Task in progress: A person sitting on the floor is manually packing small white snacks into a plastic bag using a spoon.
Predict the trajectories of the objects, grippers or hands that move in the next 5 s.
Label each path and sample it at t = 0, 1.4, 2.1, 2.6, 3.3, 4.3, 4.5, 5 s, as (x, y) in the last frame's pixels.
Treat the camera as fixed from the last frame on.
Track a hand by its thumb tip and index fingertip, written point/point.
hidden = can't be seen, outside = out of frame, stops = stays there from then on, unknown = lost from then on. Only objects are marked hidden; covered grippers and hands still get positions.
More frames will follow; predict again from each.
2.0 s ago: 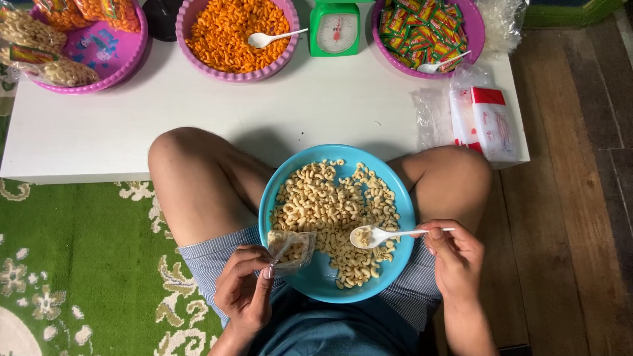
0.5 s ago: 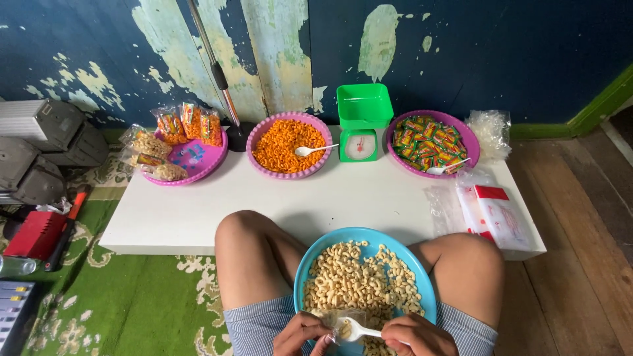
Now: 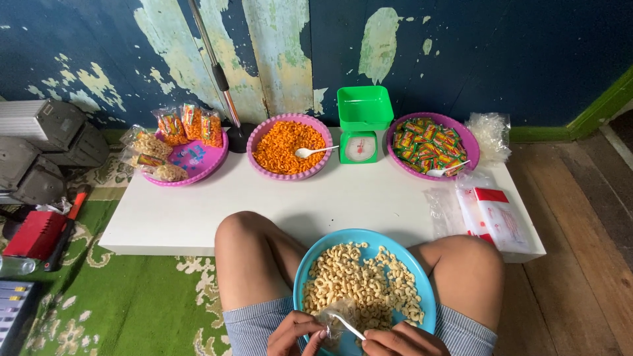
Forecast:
white plastic spoon: (351, 327) (409, 290) (409, 297) (407, 302) (406, 302) (390, 313) (377, 318) (354, 325)
left hand: (325, 328)/(323, 325) (310, 323)/(308, 322) (311, 324)/(310, 322) (313, 324)/(311, 323) (313, 325)/(310, 324) (319, 330)/(315, 327) (322, 333)/(317, 329) (326, 333)/(320, 332)
right hand: (365, 347)/(362, 344) (440, 300)/(430, 293) (428, 302)/(419, 299) (430, 300)/(423, 300) (435, 300)/(428, 296) (427, 313)/(417, 310) (408, 316)/(399, 314) (365, 345)/(368, 343)

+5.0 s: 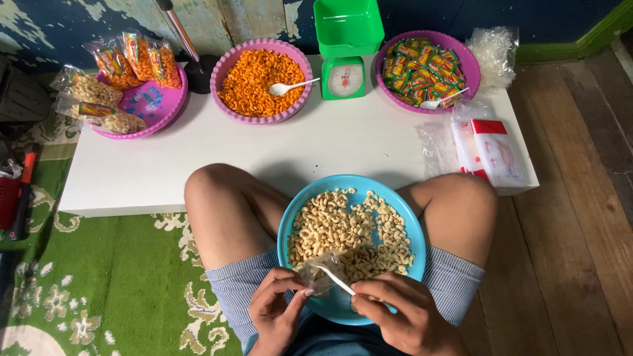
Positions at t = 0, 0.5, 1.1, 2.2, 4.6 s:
white plastic spoon: (339, 282) (343, 285) (401, 222) (381, 291) (412, 257)
small clear plastic snack bag: (319, 274) (314, 274) (311, 276) (312, 279) (335, 289)
blue basin of white snacks: (351, 249) (351, 249) (351, 249) (351, 249) (375, 246)
left hand: (311, 288)/(305, 287) (303, 283)/(296, 284) (297, 283)/(292, 283) (298, 281)/(293, 282) (320, 297)/(312, 296)
right hand: (352, 301)/(354, 300) (386, 313)/(379, 311) (420, 240)/(415, 230) (406, 292)/(398, 291) (453, 272)/(440, 261)

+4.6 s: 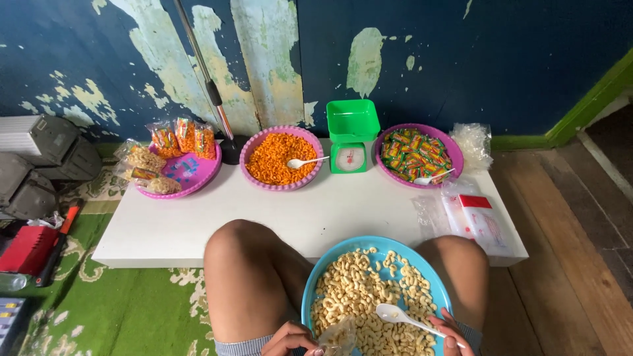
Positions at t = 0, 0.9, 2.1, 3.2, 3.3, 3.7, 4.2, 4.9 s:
white plastic spoon: (412, 321) (415, 317) (398, 305) (383, 318) (381, 318) (379, 314) stops
small clear plastic snack bag: (337, 338) (334, 345) (332, 335) (322, 340) (321, 339) (317, 334) stops
blue basin of white snacks: (376, 307) (374, 313) (367, 298) (349, 307) stops
left hand: (323, 345)/(316, 344) outside (317, 347)/(318, 346) (304, 350)/(303, 347) (303, 350)/(302, 347) (300, 348)/(301, 347) stops
right hand: (452, 338)/(440, 327) (448, 341)/(434, 330) (417, 329)/(417, 317) (398, 342)/(424, 306) (396, 342)/(412, 308) (394, 338)/(403, 325) (397, 336)/(400, 332) (399, 332)/(401, 329)

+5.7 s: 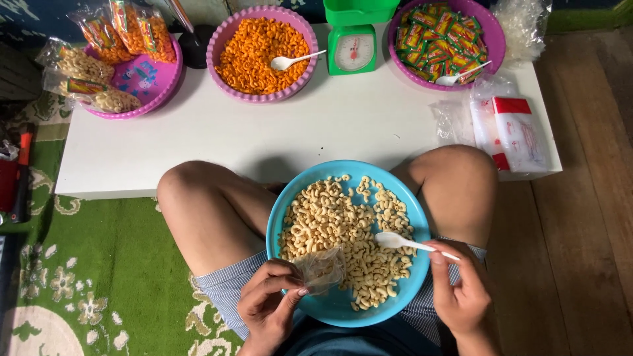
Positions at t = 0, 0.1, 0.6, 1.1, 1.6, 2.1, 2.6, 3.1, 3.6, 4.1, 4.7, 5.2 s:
white plastic spoon: (413, 244) (427, 240) (408, 238) (394, 247) (391, 246) (399, 246) (399, 250) (388, 278) (361, 282) (331, 303) (363, 309) (385, 250)
small clear plastic snack bag: (319, 270) (317, 268) (319, 268) (320, 276) (318, 282) (318, 277) (320, 279) (319, 277) (319, 279) (318, 280) (314, 280) (312, 280)
left hand: (305, 286)/(301, 284) (303, 286)/(300, 284) (309, 281)/(307, 278) (309, 296)/(308, 290) (309, 300)/(306, 295) (307, 291)/(305, 286) (311, 291)/(307, 286) (313, 292)/(311, 287) (314, 298)/(314, 292) (311, 298)/(309, 293) (301, 296)/(298, 292) (296, 292)/(292, 291)
right hand: (436, 255)/(430, 246) (447, 251)/(440, 243) (430, 241)/(424, 235) (413, 250)/(406, 242) (405, 244)/(402, 240) (424, 240)/(419, 237) (429, 245)/(424, 243) (420, 270)/(414, 266) (378, 283)/(380, 278) (336, 328)/(342, 328) (403, 336)/(404, 329) (401, 256)/(401, 252)

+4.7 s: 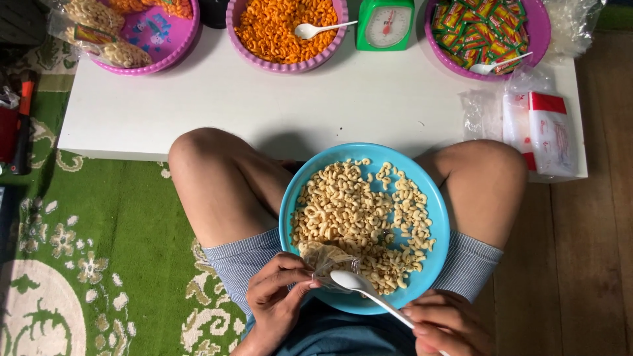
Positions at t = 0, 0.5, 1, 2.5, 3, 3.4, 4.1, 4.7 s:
white plastic spoon: (381, 302) (405, 243) (419, 236) (401, 240) (411, 239) (418, 241) (427, 240) (430, 245)
right hand: (420, 333)/(423, 326) (421, 250)/(422, 247) (435, 246)/(438, 240) (413, 250)/(412, 241) (435, 241)/(432, 237) (449, 241)/(446, 239) (462, 239)/(459, 237) (463, 249)/(460, 246)

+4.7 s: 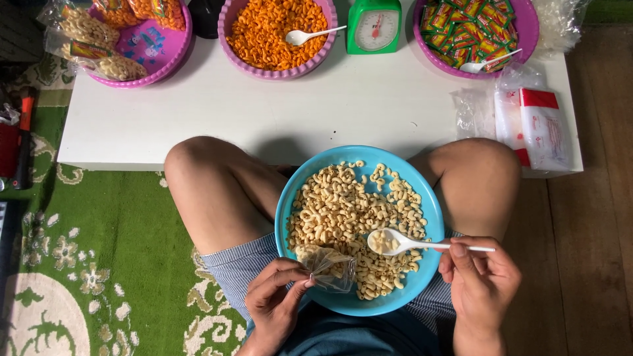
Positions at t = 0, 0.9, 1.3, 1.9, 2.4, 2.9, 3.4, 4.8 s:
white plastic spoon: (423, 244) (350, 295) (349, 291) (423, 218) (408, 228) (412, 233) (412, 254) (395, 279)
right hand: (455, 247)/(453, 244) (367, 309)/(366, 311) (373, 305)/(373, 305) (439, 231)/(438, 226) (426, 235)/(428, 226) (438, 234)/(438, 227) (444, 257)/(442, 250) (425, 293)/(429, 285)

